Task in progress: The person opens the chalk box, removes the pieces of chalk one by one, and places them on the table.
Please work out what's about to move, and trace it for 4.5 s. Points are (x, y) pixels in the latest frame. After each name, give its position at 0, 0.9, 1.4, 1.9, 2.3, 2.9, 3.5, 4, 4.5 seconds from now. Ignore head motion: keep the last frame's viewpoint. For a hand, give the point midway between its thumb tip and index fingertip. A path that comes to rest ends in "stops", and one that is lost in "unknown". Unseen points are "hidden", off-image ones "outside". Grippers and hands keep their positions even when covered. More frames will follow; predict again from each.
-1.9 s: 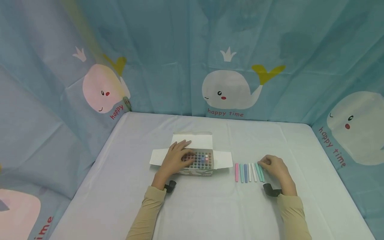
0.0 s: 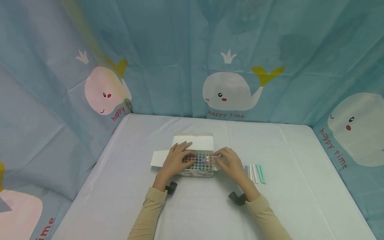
white chalk stick: (208, 157) (208, 157) (208, 157) (210, 155) (213, 153) (218, 152) (230, 152) (241, 155) (254, 161)
right hand: (211, 158) (203, 159) (204, 158) (206, 154) (209, 150) (216, 149) (228, 149) (239, 151) (252, 153)

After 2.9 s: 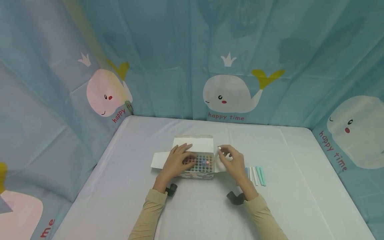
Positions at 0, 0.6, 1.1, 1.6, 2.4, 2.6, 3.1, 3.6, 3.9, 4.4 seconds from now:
white chalk stick: (218, 154) (230, 154) (241, 157) (254, 162) (267, 174) stops
right hand: (216, 151) (228, 151) (239, 153) (252, 155) (265, 168) (265, 169) (264, 169) (264, 163) (257, 156) (244, 155)

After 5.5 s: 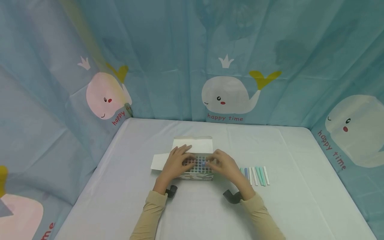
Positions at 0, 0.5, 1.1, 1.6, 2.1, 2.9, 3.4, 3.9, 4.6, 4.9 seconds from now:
blue chalk stick: (203, 163) (203, 163) (203, 163) (203, 160) (204, 160) (213, 157) (227, 157) (241, 158) (264, 163) (269, 168)
right hand: (203, 164) (201, 166) (201, 165) (200, 162) (202, 158) (211, 152) (224, 150) (237, 152) (262, 154) (267, 160)

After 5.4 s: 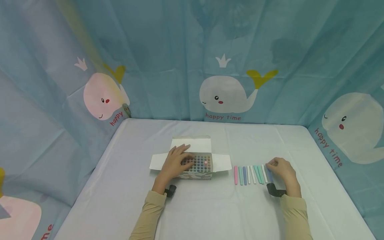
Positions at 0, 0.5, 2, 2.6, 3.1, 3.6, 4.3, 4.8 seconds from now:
pink chalk stick: (206, 162) (206, 162) (206, 162) (206, 162) (206, 162) (205, 161) (213, 155) (225, 156)
right hand: (267, 167) (266, 167) (204, 159) (200, 164) (201, 165) (200, 162) (209, 149) (222, 148)

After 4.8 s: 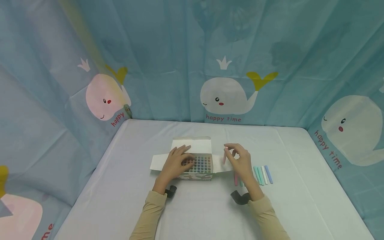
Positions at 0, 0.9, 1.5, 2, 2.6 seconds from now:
pink chalk stick: (225, 157) (245, 158) (262, 158) (272, 163) (273, 173)
right hand: (222, 148) (242, 150) (261, 150) (269, 155) (268, 166)

